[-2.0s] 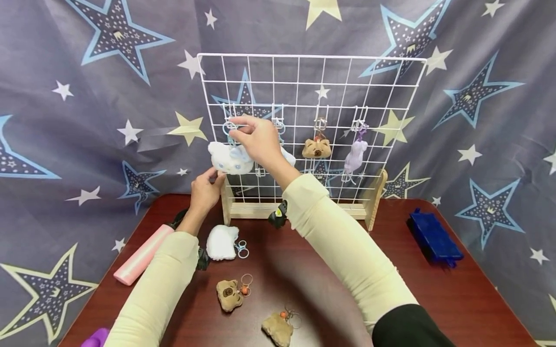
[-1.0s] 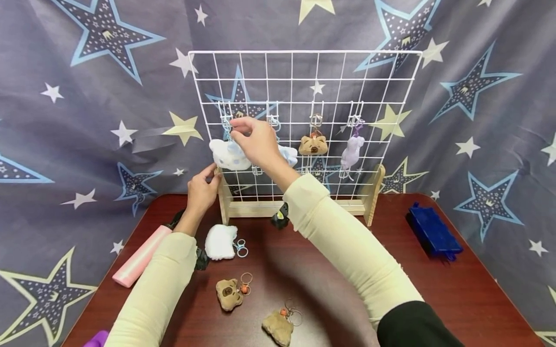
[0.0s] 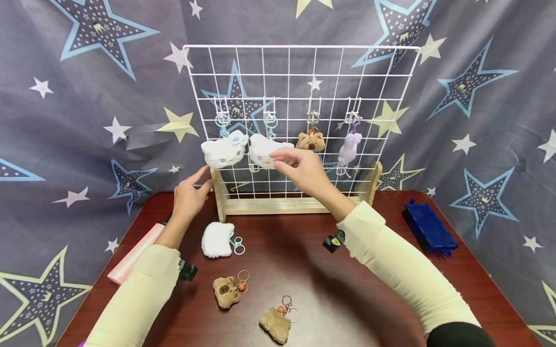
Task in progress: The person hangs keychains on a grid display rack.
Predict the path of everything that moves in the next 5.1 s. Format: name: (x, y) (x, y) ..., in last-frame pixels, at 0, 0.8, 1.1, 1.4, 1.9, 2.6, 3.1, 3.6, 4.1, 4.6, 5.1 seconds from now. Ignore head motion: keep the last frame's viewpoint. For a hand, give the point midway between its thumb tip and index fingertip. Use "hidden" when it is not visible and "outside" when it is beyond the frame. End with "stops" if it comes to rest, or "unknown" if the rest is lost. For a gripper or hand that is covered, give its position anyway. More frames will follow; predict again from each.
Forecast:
white cat plush keychain: (217, 240) (217, 240) (217, 240) (217, 240) (217, 240) (219, 239) (219, 247) (218, 245) (226, 241) (241, 228) (247, 218)
left hand: (206, 172) (236, 217) (240, 238) (241, 244) (240, 246) (237, 249) (232, 243) (229, 231) (229, 222) (236, 204) (238, 191)
right hand: (267, 160) (343, 197) (362, 198) stops

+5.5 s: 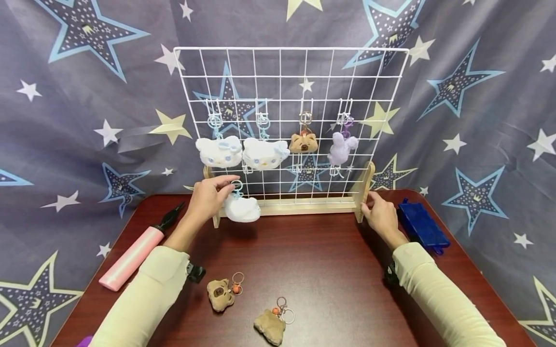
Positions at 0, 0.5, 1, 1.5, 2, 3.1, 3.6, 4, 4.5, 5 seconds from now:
white cat plush keychain: (242, 209) (246, 201) (245, 198) (248, 193) stops
left hand: (232, 181) (236, 173) (236, 172) (231, 177) (230, 192) (235, 263) (234, 275) (230, 276) (229, 272) (240, 261)

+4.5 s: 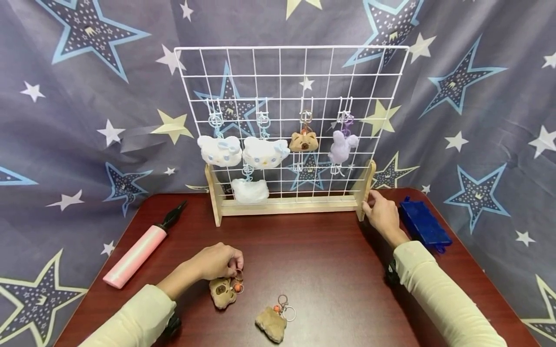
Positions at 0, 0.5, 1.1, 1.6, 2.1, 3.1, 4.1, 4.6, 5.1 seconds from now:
brown bear plush keychain: (222, 293) (230, 284) (262, 256) (268, 249) (274, 236) (294, 213) (298, 191) stops
left hand: (231, 270) (241, 259) (256, 239) (261, 231) (268, 217) (287, 190) (294, 170) (291, 171) (287, 189)

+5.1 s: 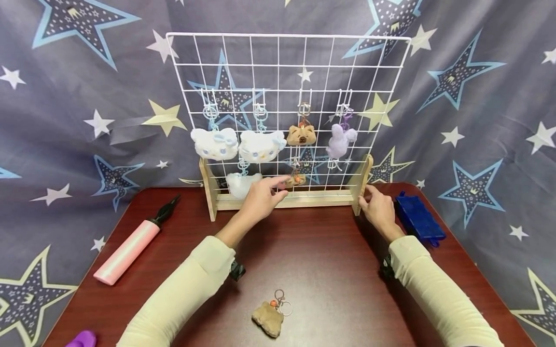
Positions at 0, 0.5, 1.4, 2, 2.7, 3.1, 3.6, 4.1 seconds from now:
left hand: (284, 184) (277, 209) (278, 267) (282, 297) (282, 302) (281, 299) (280, 301) (281, 307)

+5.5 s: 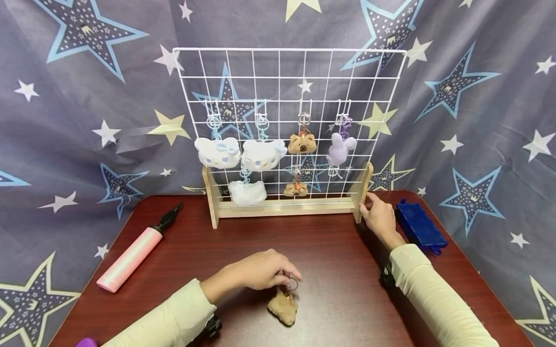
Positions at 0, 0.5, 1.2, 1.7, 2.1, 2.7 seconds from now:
brown bear plush keychain: (283, 307) (303, 275) (313, 242) (325, 225) (335, 216) (337, 198)
left hand: (291, 281) (303, 257) (314, 222) (325, 205) (333, 192) (335, 177)

